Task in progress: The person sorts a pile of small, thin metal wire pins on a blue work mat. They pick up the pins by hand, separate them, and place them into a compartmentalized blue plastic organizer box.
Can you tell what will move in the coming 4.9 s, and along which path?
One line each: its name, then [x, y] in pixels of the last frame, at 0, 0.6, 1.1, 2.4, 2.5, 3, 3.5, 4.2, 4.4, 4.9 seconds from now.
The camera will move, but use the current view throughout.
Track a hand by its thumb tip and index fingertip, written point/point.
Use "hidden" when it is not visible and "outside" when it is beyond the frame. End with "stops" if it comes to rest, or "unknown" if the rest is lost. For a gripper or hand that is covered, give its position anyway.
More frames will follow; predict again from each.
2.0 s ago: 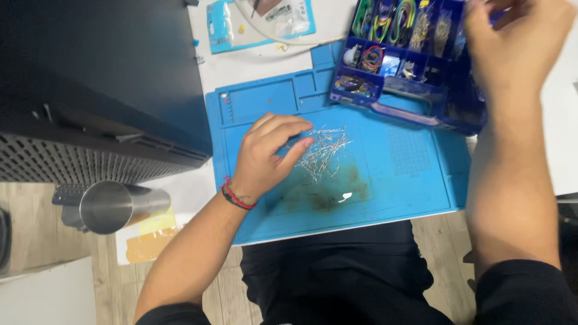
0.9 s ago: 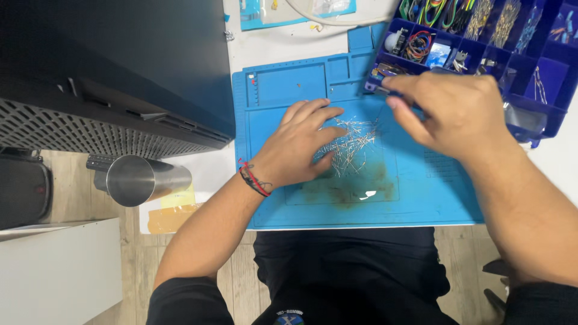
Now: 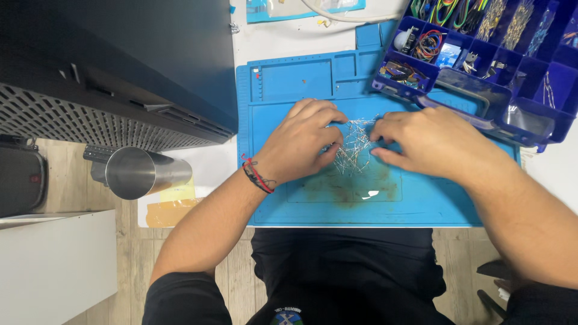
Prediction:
left hand: [338, 144]/[335, 146] [343, 146]/[342, 137] [344, 137]/[342, 134] [344, 127]/[345, 122] stops
right hand: [377, 153]/[376, 141] [363, 142]/[372, 140] [352, 136]/[364, 133] [353, 120]/[356, 118] [353, 119]/[355, 119] [356, 119]/[358, 122] [350, 122]/[353, 122] [354, 122]/[358, 125] stops

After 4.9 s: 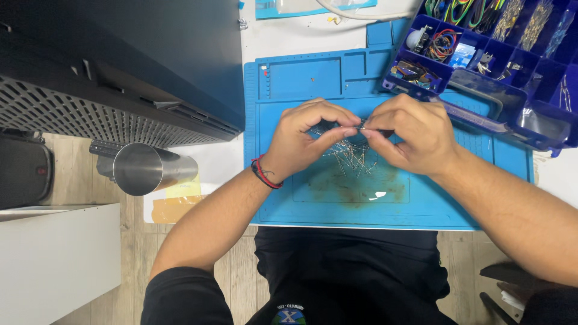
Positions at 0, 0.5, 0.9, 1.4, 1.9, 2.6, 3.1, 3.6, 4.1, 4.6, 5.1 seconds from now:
left hand: [356, 131]/[354, 125] [356, 129]/[363, 124] [357, 128]/[356, 118] [356, 124]/[356, 118] [350, 123]/[351, 116] [353, 126]/[354, 118] [355, 129]/[356, 120] [360, 142]/[366, 132] [359, 139]/[363, 136] [358, 138]/[362, 117] [359, 138]/[366, 139]
right hand: [363, 126]/[367, 130] [363, 123]/[382, 133] [511, 32]/[526, 50] outside [388, 128]/[370, 114] [397, 129]/[374, 111] [401, 130]/[382, 114] [376, 141]/[376, 128] [371, 139]/[371, 133] [378, 126]/[389, 115] [369, 136]/[381, 130]

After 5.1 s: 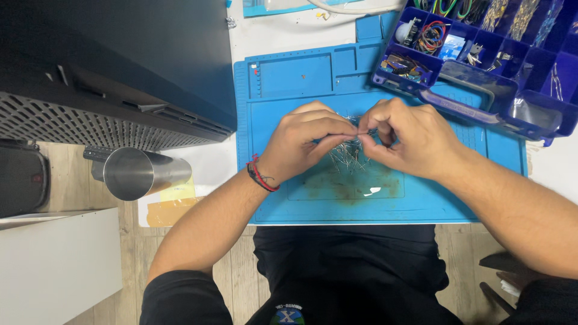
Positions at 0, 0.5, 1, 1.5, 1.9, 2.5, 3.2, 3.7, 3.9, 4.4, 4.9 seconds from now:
thin metal wire pin: [358, 135] [355, 137] [353, 129] [356, 131] [357, 129] [355, 131] [355, 133] [350, 126] [349, 121] stops
left hand: [350, 135]/[357, 136] [352, 136]/[354, 136] [345, 128]/[344, 126] [350, 133]/[354, 127] [351, 132]/[354, 128] [351, 133]/[353, 130] [350, 134]/[354, 132] [348, 132]/[348, 126] stops
right hand: [360, 133]/[371, 126] [359, 136]/[366, 125] [364, 130]/[365, 119] [363, 129]/[364, 120] [368, 126]/[368, 121] [362, 131]/[364, 116] [362, 134]/[361, 119] [353, 139]/[355, 103] [352, 139]/[352, 97] [348, 144]/[347, 104] [347, 138]/[348, 98]

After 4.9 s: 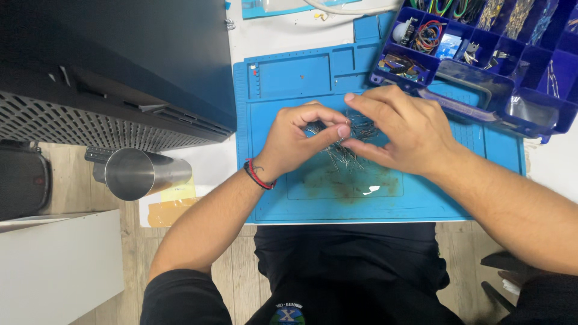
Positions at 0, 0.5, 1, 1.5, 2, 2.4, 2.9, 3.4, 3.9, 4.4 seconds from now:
pile of thin metal wire pins: [342, 152] [342, 152] [342, 152] [342, 152] [342, 152] [331, 145] [338, 143] [346, 140] stops
left hand: [347, 132]/[348, 123] [339, 117]/[341, 118] [339, 116]/[342, 117] [337, 115]/[340, 116] [294, 132]/[307, 105] [319, 133]/[307, 119] [304, 140]/[321, 129] [320, 140]/[316, 146] [282, 128]/[284, 125] [291, 129]/[284, 140]
right hand: [345, 137]/[345, 97] [494, 21]/outside [522, 21]/outside [550, 15]/[556, 21] [367, 135]/[360, 117] [346, 180]/[327, 136] [352, 172]/[337, 115] [359, 147]/[345, 101] stops

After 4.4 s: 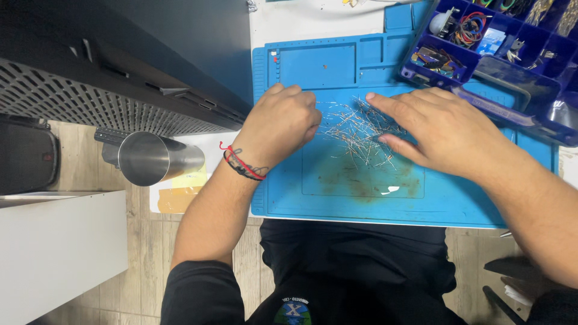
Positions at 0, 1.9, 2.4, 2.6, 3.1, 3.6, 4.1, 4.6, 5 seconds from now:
left hand: [311, 121]/[303, 131] [369, 114]/[365, 118] [355, 106]/[355, 101] [335, 89]/[324, 95] [308, 101]/[299, 110] [313, 99]/[308, 107] [376, 121]/[376, 126] [376, 122]/[380, 123] [379, 126]/[382, 125]
right hand: [384, 142]/[372, 99] outside outside outside [477, 50]/[471, 37] [416, 95]/[407, 88] [388, 117]/[384, 106] [384, 118]/[384, 115] [383, 120]/[387, 117]

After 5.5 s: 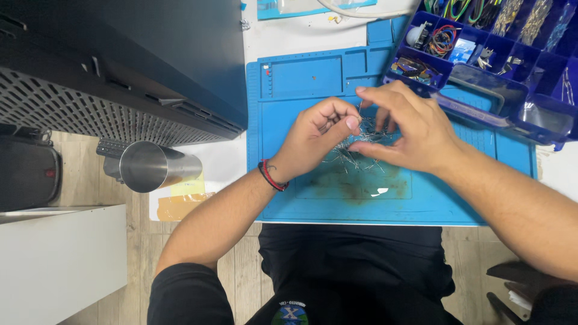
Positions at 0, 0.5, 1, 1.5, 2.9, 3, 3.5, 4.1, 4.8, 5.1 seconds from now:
thin metal wire pin: [359, 116] [426, 66] hidden hidden hidden hidden hidden hidden hidden hidden
left hand: [354, 119]/[361, 117] [343, 109]/[351, 105] [344, 107]/[350, 104] [340, 104]/[347, 105] [296, 135]/[292, 142] [296, 132]/[290, 143] [303, 133]/[301, 134] [362, 141]/[362, 132] [361, 132]/[362, 131] [352, 115]/[351, 102]
right hand: [355, 141]/[360, 90] [403, 86]/[453, 27] [538, 29]/outside outside/[560, 16] [539, 22]/outside [514, 35]/[494, 12] [427, 89]/[408, 83] [372, 127]/[368, 127] [367, 130]/[381, 132] [461, 77]/[472, 81]

